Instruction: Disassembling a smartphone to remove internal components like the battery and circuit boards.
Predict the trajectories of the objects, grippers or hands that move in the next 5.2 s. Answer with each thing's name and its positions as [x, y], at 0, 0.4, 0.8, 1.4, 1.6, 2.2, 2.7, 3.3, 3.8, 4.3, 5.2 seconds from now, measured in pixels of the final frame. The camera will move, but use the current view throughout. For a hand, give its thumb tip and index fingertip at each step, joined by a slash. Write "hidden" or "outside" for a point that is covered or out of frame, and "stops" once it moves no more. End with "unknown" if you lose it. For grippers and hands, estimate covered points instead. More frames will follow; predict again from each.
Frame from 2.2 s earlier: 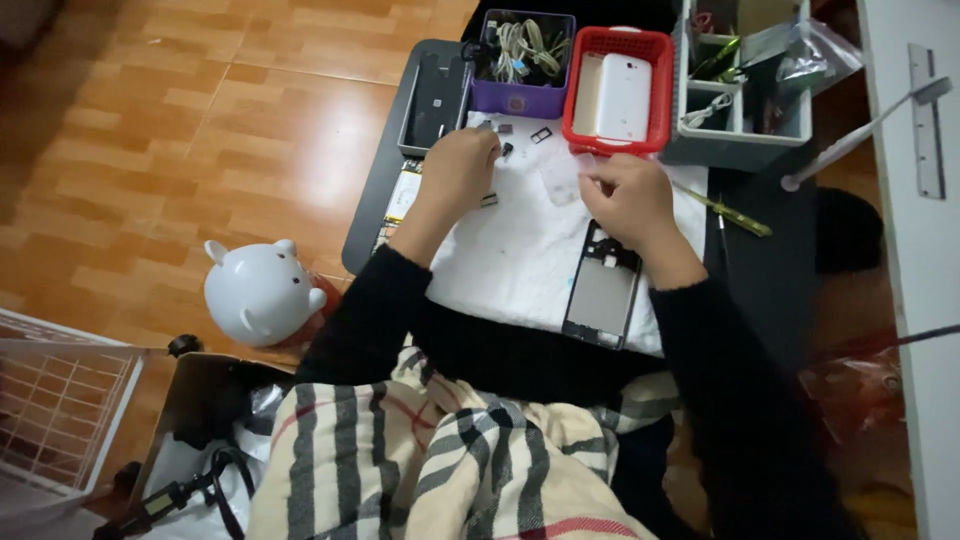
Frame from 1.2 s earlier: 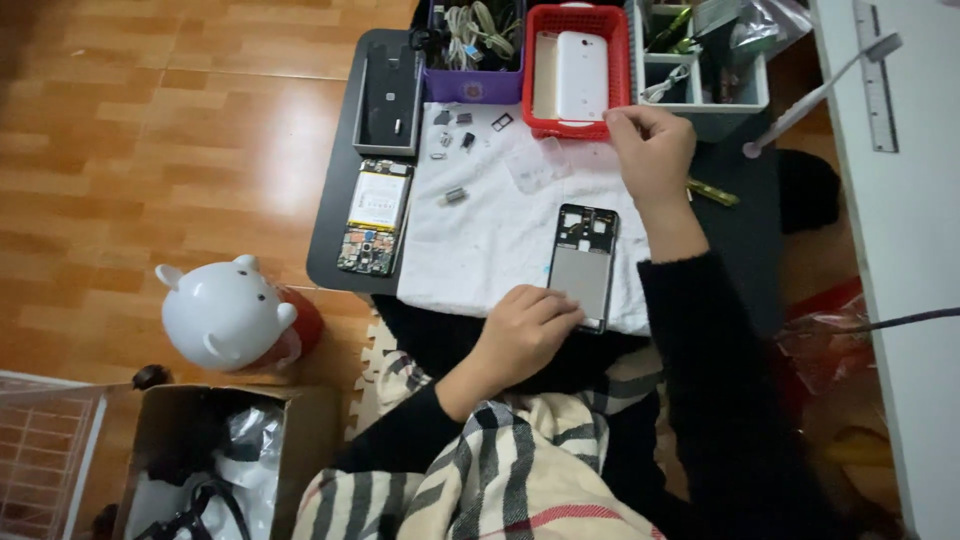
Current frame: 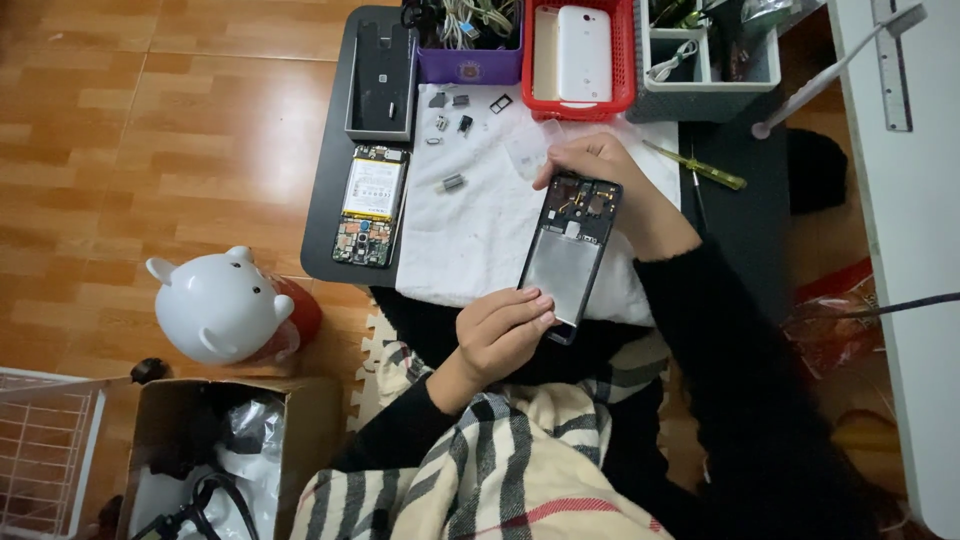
black phone mid-frame with grey panel: [570, 255] [574, 257] [575, 261] [573, 257] [552, 247] [283, 142] [370, 67] [385, 77] stops
opened phone with battery and circuit board: [370, 206] [370, 206] [370, 206] [370, 206] [370, 206] [370, 206] [370, 206] [370, 206] [366, 221] [362, 256] [354, 298]
left hand: [550, 315]/[558, 317] [546, 326]/[562, 322] [543, 328]/[563, 326] [540, 328]/[560, 323] [515, 313]/[530, 303] [255, 208]/[262, 190] [361, 98]/[377, 96] [380, 126]/[385, 122] [397, 246]/[363, 221] [388, 274]/[371, 248] [386, 309]/[355, 278]
right hand: [546, 149]/[535, 177] [546, 156]/[539, 179] [549, 158]/[540, 176] [555, 156]/[546, 175] [554, 152]/[545, 172] [556, 146]/[548, 166] [548, 151]/[536, 174] [543, 156]/[538, 173] [543, 156]/[537, 171] [544, 155]/[539, 170] [571, 125]/[560, 142]

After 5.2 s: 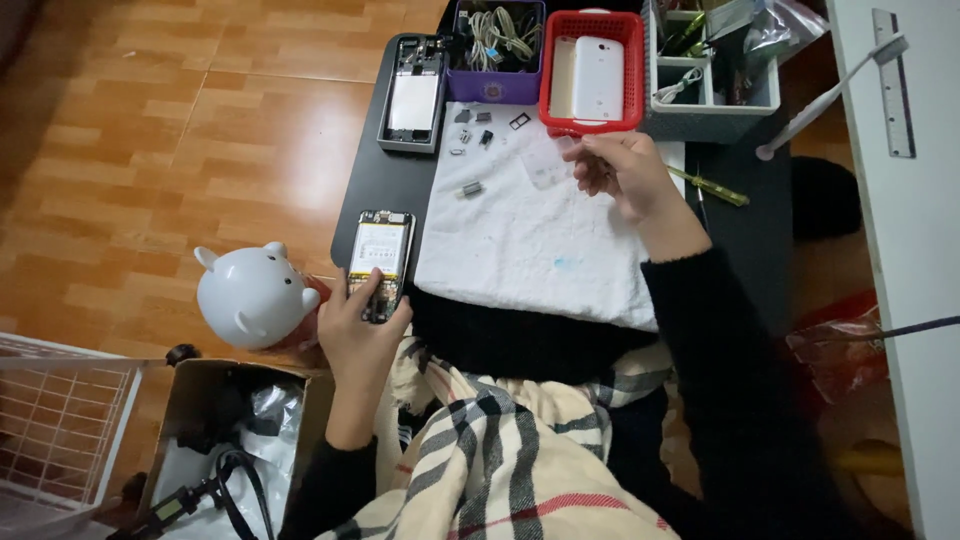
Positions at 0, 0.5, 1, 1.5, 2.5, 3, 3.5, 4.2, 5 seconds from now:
opened phone with battery and circuit board: [379, 266] [420, 250] [586, 240] [588, 232] [573, 227] [579, 227] stops
left hand: [405, 299]/[378, 267] [435, 293]/[414, 265] [558, 276]/[573, 245] [543, 264]/[539, 220] [533, 251]/[525, 224] [534, 253]/[528, 224] [536, 251]/[528, 225] [553, 255]/[550, 216] [491, 167]/[498, 147]
right hand: [582, 137]/[571, 153] [611, 120]/[595, 137] [652, 104]/[626, 115] [623, 151]/[598, 129] [565, 231]/[565, 226] [557, 252]/[561, 245] [561, 248]/[566, 247] [571, 239]/[572, 237] [576, 241]/[572, 241]

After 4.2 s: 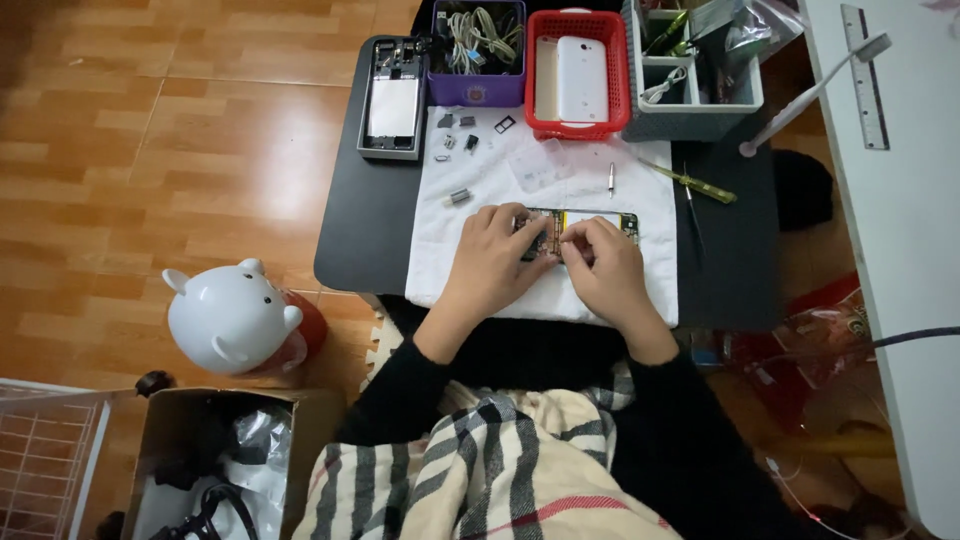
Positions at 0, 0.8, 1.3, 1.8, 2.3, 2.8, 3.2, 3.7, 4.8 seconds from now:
small ribbed silver metal piece: [459, 197] [459, 197] [459, 197] [459, 197] [460, 197] [496, 274] [630, 233] [695, 227] [695, 225]
tiny camera module with copper flex connector: hidden hidden [464, 147] [438, 171] stops
left hand: [547, 261]/[542, 222] [480, 174]/[486, 153] [465, 160]/[468, 140] [433, 186]/[438, 163] [461, 205]/[458, 196] [499, 277]/[504, 267] [548, 264]/[547, 254] [519, 277]/[522, 271] [506, 237]/[510, 230]
right hand: [565, 244]/[565, 242] [571, 247]/[567, 247] [569, 248]/[567, 249] [568, 246]/[564, 249] [567, 247]/[564, 247] [552, 260]/[552, 228] [627, 228]/[630, 226] [689, 219]/[693, 220] [573, 248]/[577, 229]

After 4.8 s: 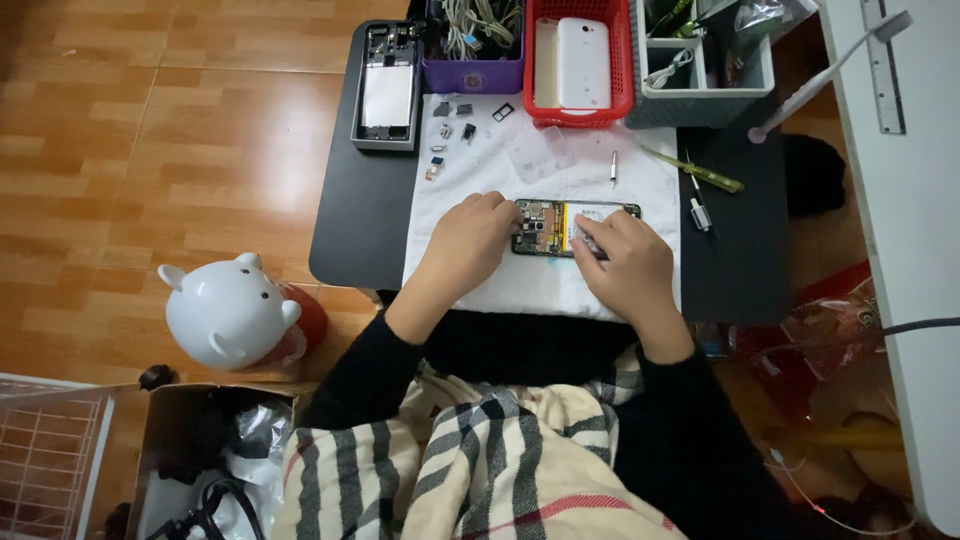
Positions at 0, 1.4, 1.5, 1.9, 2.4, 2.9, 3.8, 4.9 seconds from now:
tiny dark phone component: hidden [518, 207] [497, 202] [452, 155] stops
left hand: [504, 230]/[509, 222] [509, 215]/[507, 215] [491, 203]/[491, 205] [448, 145]/[448, 151] [461, 149]/[462, 145] [509, 243]/[501, 195] [534, 226]/[528, 221] [530, 228]/[528, 219]

